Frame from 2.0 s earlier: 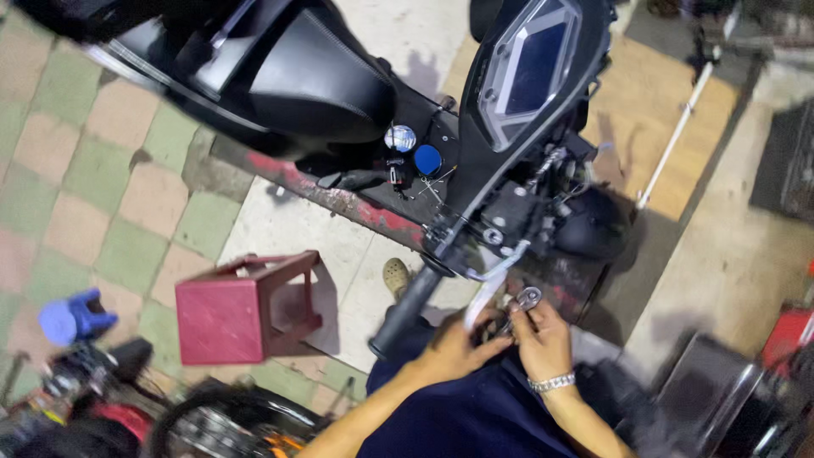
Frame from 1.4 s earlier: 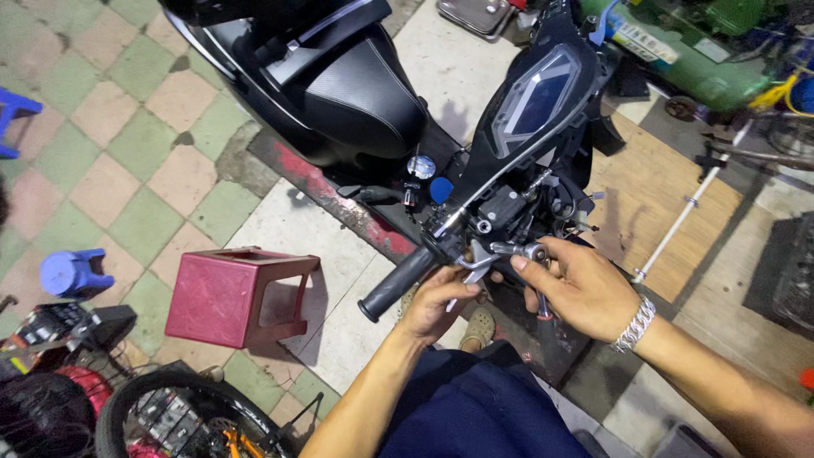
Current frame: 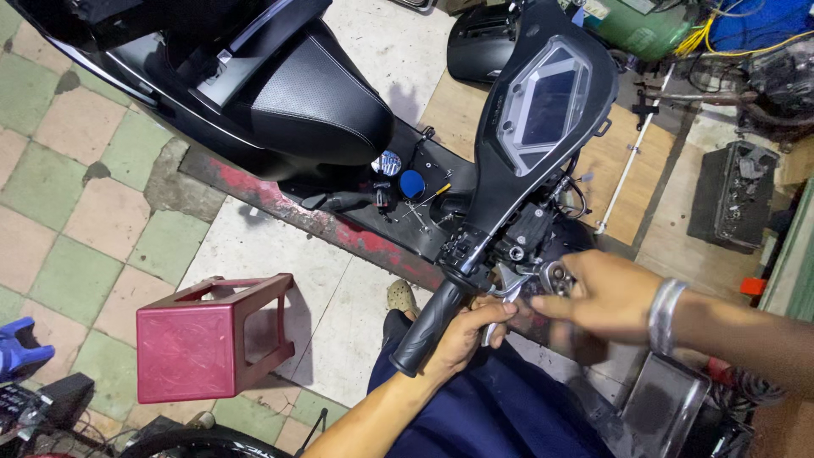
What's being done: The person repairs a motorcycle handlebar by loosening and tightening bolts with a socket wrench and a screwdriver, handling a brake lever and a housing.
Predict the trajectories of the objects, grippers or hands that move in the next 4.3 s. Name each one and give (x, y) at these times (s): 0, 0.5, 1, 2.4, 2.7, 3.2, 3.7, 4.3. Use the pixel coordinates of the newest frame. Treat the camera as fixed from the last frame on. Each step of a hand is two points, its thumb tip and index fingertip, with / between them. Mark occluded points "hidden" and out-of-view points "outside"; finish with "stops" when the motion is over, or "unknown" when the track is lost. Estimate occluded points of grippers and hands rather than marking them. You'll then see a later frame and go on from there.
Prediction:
ratchet socket wrench with red and black handle: (563, 312) (553, 340) (567, 316) (616, 224) (534, 336) (565, 302) (545, 316) (519, 335)
right hand: (546, 299)/(558, 290) (542, 303)/(548, 299) (557, 302)/(555, 275) (572, 271)/(555, 255) (550, 307)/(553, 286) (561, 302)/(547, 275) (568, 271)/(557, 258) (540, 281)/(520, 305)

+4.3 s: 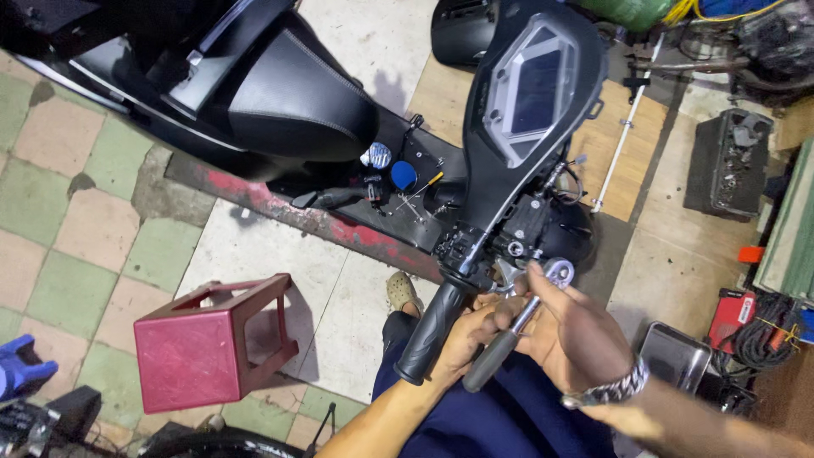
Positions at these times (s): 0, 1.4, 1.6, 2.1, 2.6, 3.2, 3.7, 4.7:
ratchet socket wrench with red and black handle: (516, 327) (541, 246) (545, 258) (550, 258) (545, 305) (561, 299) (579, 295) (613, 212)
broken silver brake lever: (506, 285) (489, 282) (482, 280) (479, 278) (488, 272) (496, 276) stops
left hand: (500, 301)/(506, 302) (497, 283)/(500, 304) (489, 286)/(495, 291) (488, 282)/(494, 291) (494, 275)/(500, 275) (506, 276)/(512, 288) (506, 275)/(511, 288) (504, 278)/(509, 278)
right hand: (535, 270)/(516, 295) (542, 239)/(561, 231) (530, 266)/(548, 275) (528, 268)/(539, 269) (529, 279)/(527, 261) (557, 266)/(539, 240) (558, 263)/(551, 240) (521, 254)/(533, 246)

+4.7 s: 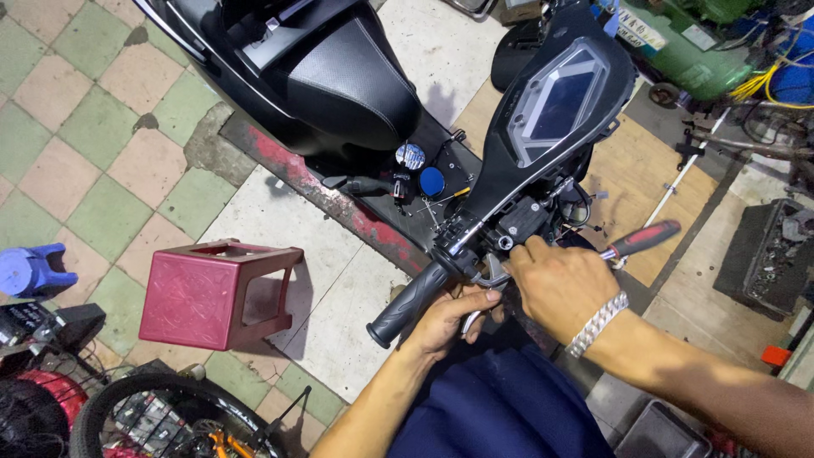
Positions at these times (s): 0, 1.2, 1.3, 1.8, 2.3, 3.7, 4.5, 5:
ratchet socket wrench with red and black handle: (613, 253) (606, 255) (614, 262) (619, 267) (617, 256) (545, 307) (416, 308) (355, 309)
broken silver brake lever: (485, 290) (500, 290) (505, 291) (516, 287) (507, 273) (546, 280) (388, 290) (285, 220)
left hand: (494, 293)/(500, 295) (501, 298)/(509, 290) (504, 299)/(515, 297) (505, 294)/(509, 293) (501, 284)/(487, 295) (517, 286)/(517, 287) (367, 300)/(370, 286) (331, 242)/(332, 243)
right hand: (515, 273)/(529, 269) (511, 266)/(536, 271) (513, 268)/(539, 272) (526, 269)/(539, 269) (516, 263)/(533, 265) (524, 303)/(519, 304) (420, 307)/(420, 306) (337, 279)/(343, 283)

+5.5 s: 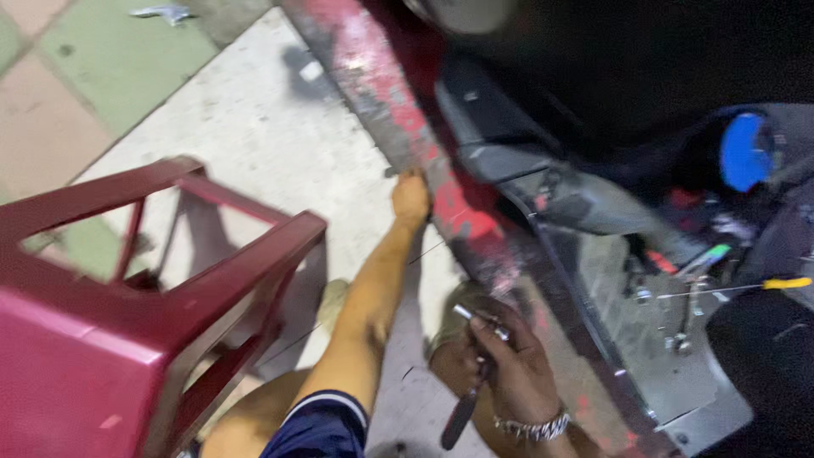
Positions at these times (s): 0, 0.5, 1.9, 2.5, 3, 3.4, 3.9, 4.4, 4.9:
ratchet socket wrench with red and black handle: (477, 382) (627, 371) hidden hidden hidden hidden hidden hidden hidden
left hand: (427, 158)/(428, 145) (571, 304)/(572, 280) unknown
right hand: (471, 316)/(467, 298) (642, 338)/(677, 334) unknown

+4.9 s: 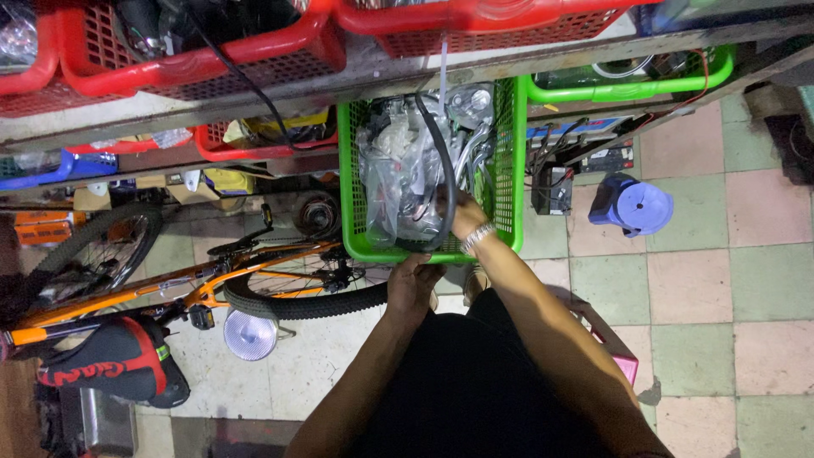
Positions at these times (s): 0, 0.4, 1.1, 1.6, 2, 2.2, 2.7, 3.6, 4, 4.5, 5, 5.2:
long silver brake lever: hidden hidden (516, 177) (535, 347) outside outside outside outside outside outside outside outside
green plastic basket of bagged parts: (432, 176) (430, 171) (421, 169) (404, 148) hidden hidden hidden hidden hidden hidden hidden hidden
left hand: (429, 243)/(435, 241) (427, 236)/(434, 233) (409, 218)/(409, 224) (421, 211)/(437, 210) outside outside outside outside outside outside outside outside
right hand: (421, 183)/(416, 177) (403, 166)/(419, 150) (538, 169)/(520, 168) (540, 381)/(521, 362) outside outside outside outside outside outside outside outside

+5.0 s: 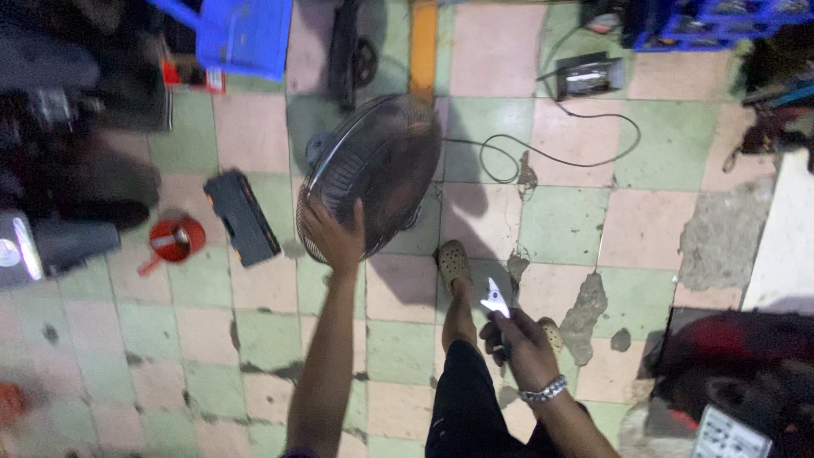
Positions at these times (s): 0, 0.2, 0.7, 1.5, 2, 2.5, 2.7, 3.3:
long silver brake lever: (500, 318) (569, 371) outside outside outside outside outside outside
round metal floor fan: (371, 178) (399, 209) hidden hidden hidden hidden hidden hidden
left hand: (365, 183)/(306, 166) (512, 297)/(500, 290) outside outside outside outside outside outside
right hand: (497, 309)/(485, 315) (577, 367)/(554, 381) outside outside outside outside outside outside

